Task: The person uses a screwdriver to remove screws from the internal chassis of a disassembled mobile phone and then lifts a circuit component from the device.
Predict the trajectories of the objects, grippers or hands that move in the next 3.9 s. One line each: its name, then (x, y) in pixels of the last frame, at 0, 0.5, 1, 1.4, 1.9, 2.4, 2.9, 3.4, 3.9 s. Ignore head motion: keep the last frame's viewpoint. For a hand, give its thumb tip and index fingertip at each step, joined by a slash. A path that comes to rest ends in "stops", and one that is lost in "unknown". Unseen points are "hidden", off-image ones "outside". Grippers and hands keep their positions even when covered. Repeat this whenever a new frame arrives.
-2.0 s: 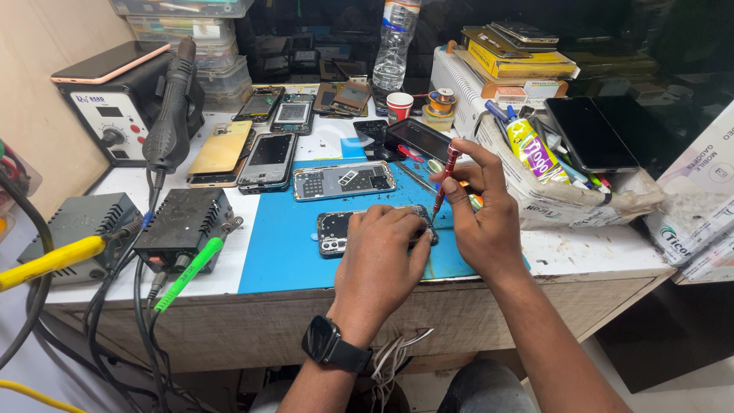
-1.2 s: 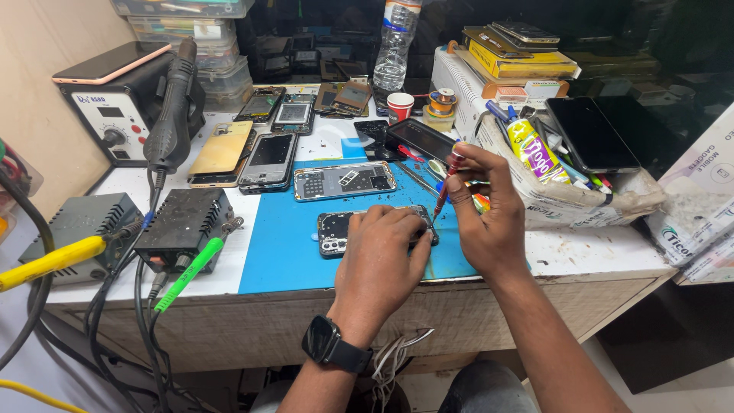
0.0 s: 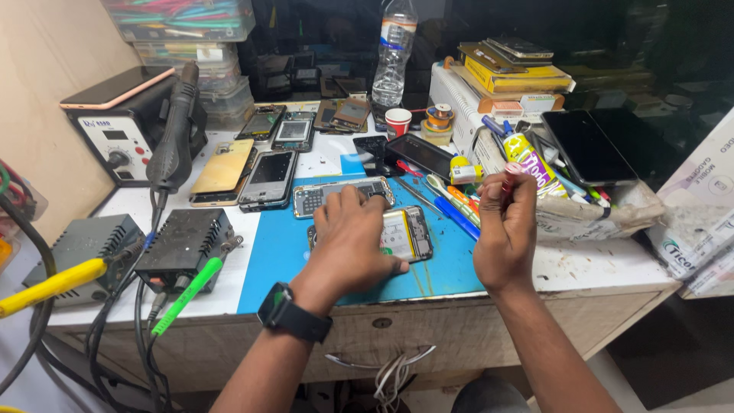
opened smartphone with exposed battery: (374, 239) (368, 234) (369, 236) (372, 238) (372, 240) (369, 238) (355, 225) (285, 186) (295, 179)
red precision screwdriver: (506, 189) (473, 199) (478, 201) (480, 204) (480, 206) (482, 200) (434, 188) (396, 150) (369, 167)
left hand: (403, 270)/(382, 212) (399, 261)/(391, 200) (412, 265)/(395, 201) (420, 269)/(394, 202) (418, 271)/(399, 207) (412, 268)/(395, 206) (386, 234)/(360, 199) (266, 168)/(278, 168) (296, 197)/(272, 162)
right hand: (492, 182)/(494, 180) (430, 212)/(464, 207) (436, 217)/(465, 208) (439, 221)/(468, 208) (435, 223)/(470, 208) (442, 209)/(472, 209) (418, 200)/(421, 189) (374, 160)/(379, 158) (360, 183)/(361, 169)

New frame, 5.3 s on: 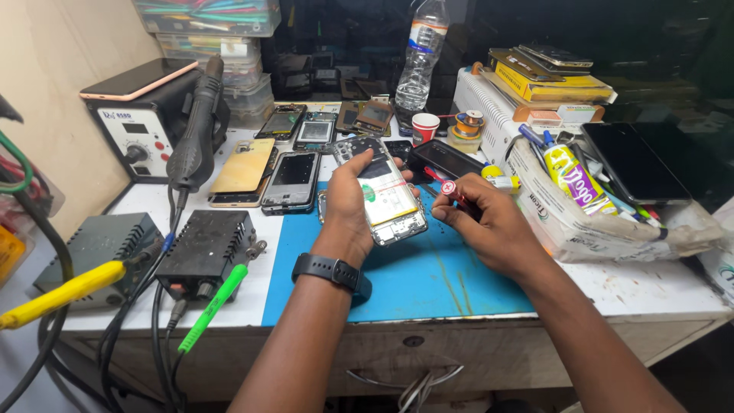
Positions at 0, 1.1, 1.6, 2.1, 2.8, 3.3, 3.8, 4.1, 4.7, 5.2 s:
red precision screwdriver: (458, 196) (447, 219) (444, 223) (452, 225) (459, 176) (467, 191) (463, 193) (456, 195) (456, 202) (449, 202)
right hand: (435, 214)/(438, 213) (434, 234)/(426, 230) (437, 232)/(425, 226) (437, 231)/(421, 224) (470, 182)/(449, 165) (466, 186)/(503, 157) (461, 190)/(496, 161) (451, 199)/(483, 164) (446, 206)/(484, 173) (456, 203)/(482, 177)

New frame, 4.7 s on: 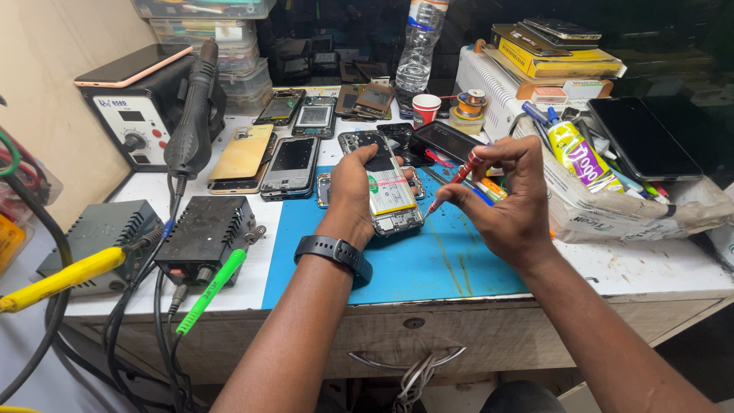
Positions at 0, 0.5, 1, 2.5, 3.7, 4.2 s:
opened smartphone with exposed battery: (382, 182) (381, 182) (380, 179) (381, 160) (387, 171) (394, 170)
red precision screwdriver: (454, 184) (447, 183) (451, 179) (480, 154) (429, 148) (441, 147)
left hand: (370, 145)/(398, 157) (369, 144)/(397, 156) (368, 142)/(395, 152) (317, 108)/(390, 101) (363, 105)/(384, 131) (391, 114)/(396, 129)
right hand: (445, 188)/(483, 152) (454, 183)/(480, 157) (453, 176)/(483, 148) (472, 162)/(465, 151) (404, 163)/(398, 165) (414, 162)/(413, 166)

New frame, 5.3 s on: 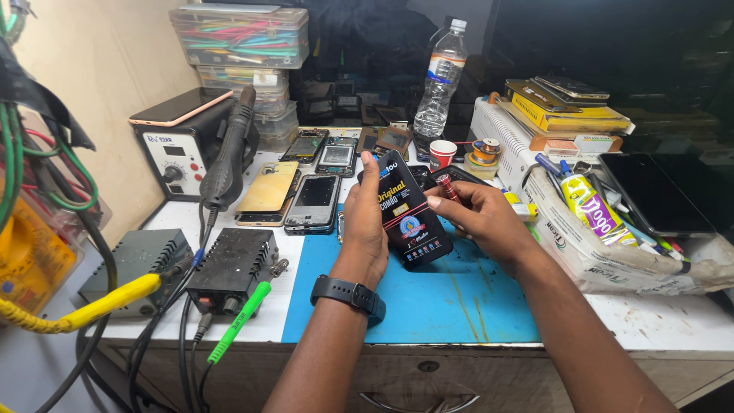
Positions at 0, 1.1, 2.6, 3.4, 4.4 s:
red precision screwdriver: (450, 192) (436, 204) (463, 195) stops
left hand: (364, 155)/(396, 173) (347, 156)/(383, 161) (346, 154)/(396, 164) (340, 156)/(387, 163) (341, 156)/(386, 160)
right hand: (432, 204)/(425, 203) (410, 264)/(428, 190) (421, 213)/(456, 204) (420, 248)/(443, 207) (418, 237)/(447, 206)

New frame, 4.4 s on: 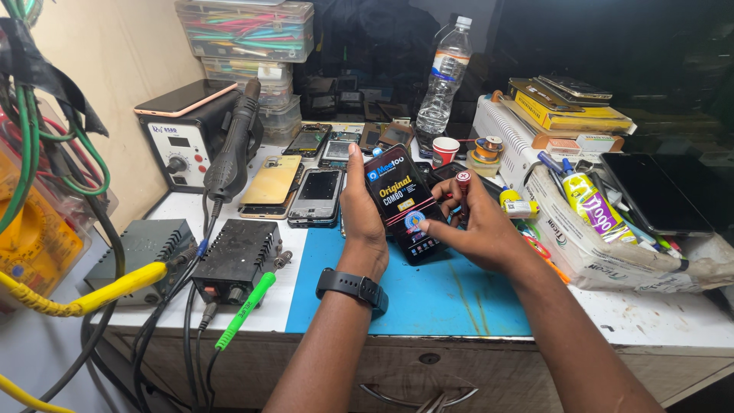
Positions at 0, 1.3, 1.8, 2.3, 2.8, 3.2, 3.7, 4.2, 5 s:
opened smartphone with exposed battery: (406, 203) (417, 208) (417, 209) (418, 209) (418, 209) (418, 210) (417, 209) (418, 209) (350, 170)
red precision screwdriver: (464, 194) (483, 196) (481, 198) (480, 198) (481, 198) (480, 199) (480, 199) (482, 199) (426, 225)
left hand: (348, 149)/(392, 155) (434, 181)/(416, 165) (434, 181)/(415, 163) (434, 182)/(415, 164) (434, 182)/(415, 163) (435, 184)/(416, 163) (435, 184)/(414, 164) (436, 183)/(415, 162) (320, 126)/(328, 126)
right hand: (423, 231)/(452, 201) (447, 200)/(483, 191) (445, 200)/(481, 190) (446, 200)/(480, 191) (445, 201)/(479, 191) (445, 201)/(480, 191) (446, 200)/(479, 191) (445, 200)/(479, 191) (405, 281)/(431, 239)

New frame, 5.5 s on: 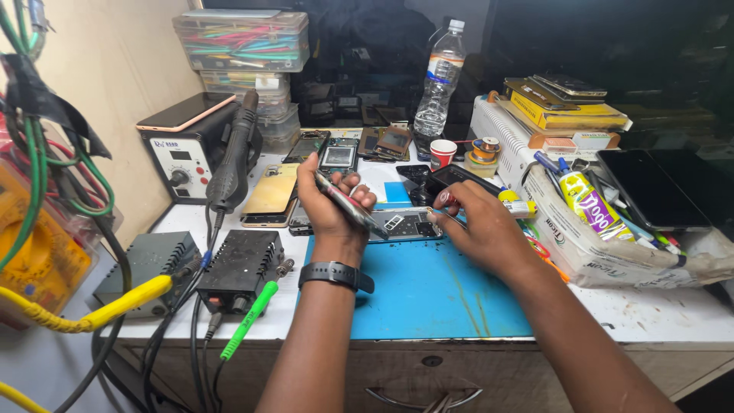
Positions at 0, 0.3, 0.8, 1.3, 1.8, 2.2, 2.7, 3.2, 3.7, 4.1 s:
red precision screwdriver: (448, 202) (420, 211) (409, 208) (414, 194) (417, 186) (415, 193) (415, 195) (421, 159) (428, 168) (426, 169)
left hand: (308, 155)/(335, 173) (309, 160)/(354, 159) (296, 164)/(334, 157) (317, 162)/(356, 156) (314, 168)/(344, 152) (311, 171)/(343, 155) (310, 171)/(343, 158) (310, 177)/(338, 158) (312, 176)/(341, 156) (313, 175)/(343, 154)
right hand: (432, 220)/(442, 210) (411, 223)/(416, 213) (408, 220)/(402, 208) (410, 201)/(413, 197) (401, 201)/(401, 201) (397, 210)/(398, 206) (399, 213)/(399, 207) (422, 157)/(401, 155) (423, 159)/(449, 133) (420, 162)/(446, 134)

